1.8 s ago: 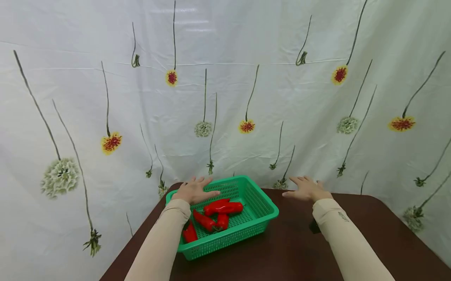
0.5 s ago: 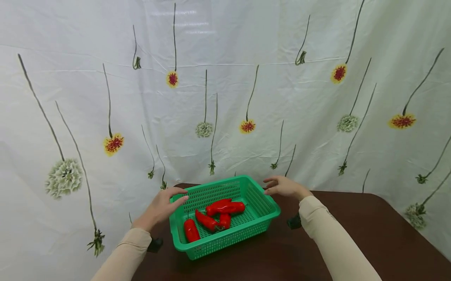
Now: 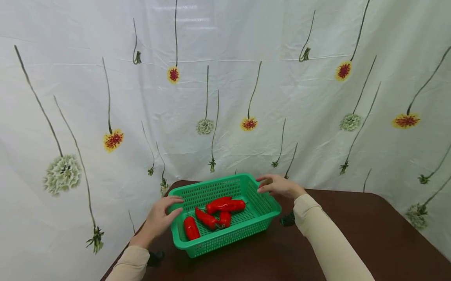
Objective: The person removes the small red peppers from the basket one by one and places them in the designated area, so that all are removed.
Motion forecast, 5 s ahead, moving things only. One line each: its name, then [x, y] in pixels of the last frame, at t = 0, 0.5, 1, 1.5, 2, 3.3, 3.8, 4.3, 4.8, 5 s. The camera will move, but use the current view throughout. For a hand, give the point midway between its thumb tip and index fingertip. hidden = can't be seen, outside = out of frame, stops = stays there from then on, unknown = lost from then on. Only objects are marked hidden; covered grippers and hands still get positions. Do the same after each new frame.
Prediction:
left hand: [175, 205] [171, 216] [167, 219] [166, 220] [166, 220] [166, 223] stops
right hand: [248, 185] [245, 186] [241, 187] [238, 186] [233, 188] [227, 196] [228, 203] [227, 207] [227, 209] [227, 210]

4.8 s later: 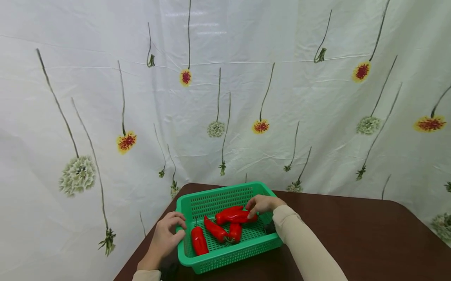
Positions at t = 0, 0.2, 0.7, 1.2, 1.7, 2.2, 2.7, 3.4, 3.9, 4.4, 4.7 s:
small red pepper: [242, 217] [242, 217] [241, 220] [242, 225] [238, 224] [235, 223] [232, 218] [230, 196] [235, 188] [240, 187] [242, 189]
right hand: [238, 213] [239, 215] [240, 218] [242, 225] [239, 225] [233, 222] [232, 216] [232, 196] [237, 188] [242, 188] [244, 190]

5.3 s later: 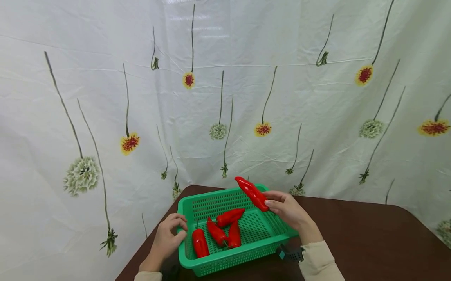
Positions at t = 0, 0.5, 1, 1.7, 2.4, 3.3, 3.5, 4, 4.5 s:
small red pepper: [253, 194] [259, 193] [268, 192] [278, 191] [288, 191] [295, 195] [295, 198] [300, 201] [306, 206]
right hand: [253, 197] [258, 199] [266, 198] [275, 197] [284, 197] [291, 200] [291, 203] [295, 205] [301, 211]

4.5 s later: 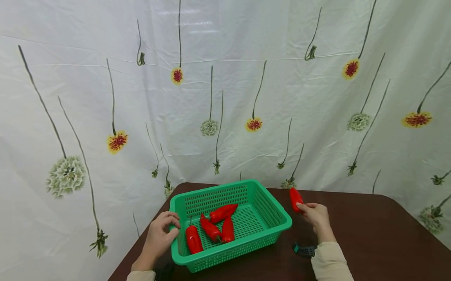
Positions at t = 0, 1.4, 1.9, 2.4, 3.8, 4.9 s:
small red pepper: [297, 200] [299, 212] stops
right hand: [292, 204] [293, 216] [293, 217] [295, 215] [284, 191] [269, 190]

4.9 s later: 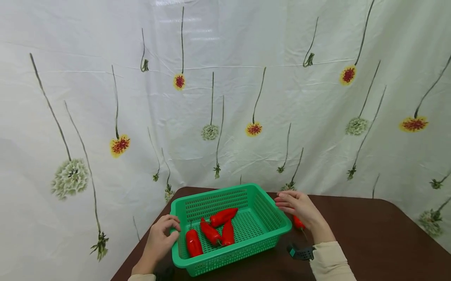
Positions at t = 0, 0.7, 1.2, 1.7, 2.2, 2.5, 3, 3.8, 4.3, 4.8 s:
right hand: [269, 193] [242, 206] [235, 209] [230, 214] [222, 219] [220, 221] [218, 223] [217, 227] [220, 230] [223, 233]

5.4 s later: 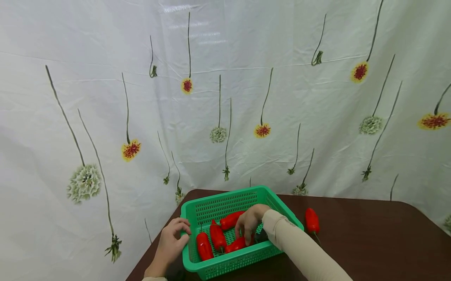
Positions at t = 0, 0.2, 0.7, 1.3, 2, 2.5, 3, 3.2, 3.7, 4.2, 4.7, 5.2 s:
small red pepper: [238, 244] [237, 245] [237, 247] [236, 248] [235, 249] [235, 249] [235, 249] [235, 248] [235, 247] [234, 246] [232, 243] [232, 235]
right hand: [233, 241] [234, 242] [234, 243] [233, 246] [233, 247] [233, 247] [232, 246] [231, 245] [229, 244] [228, 241] [227, 235] [227, 228]

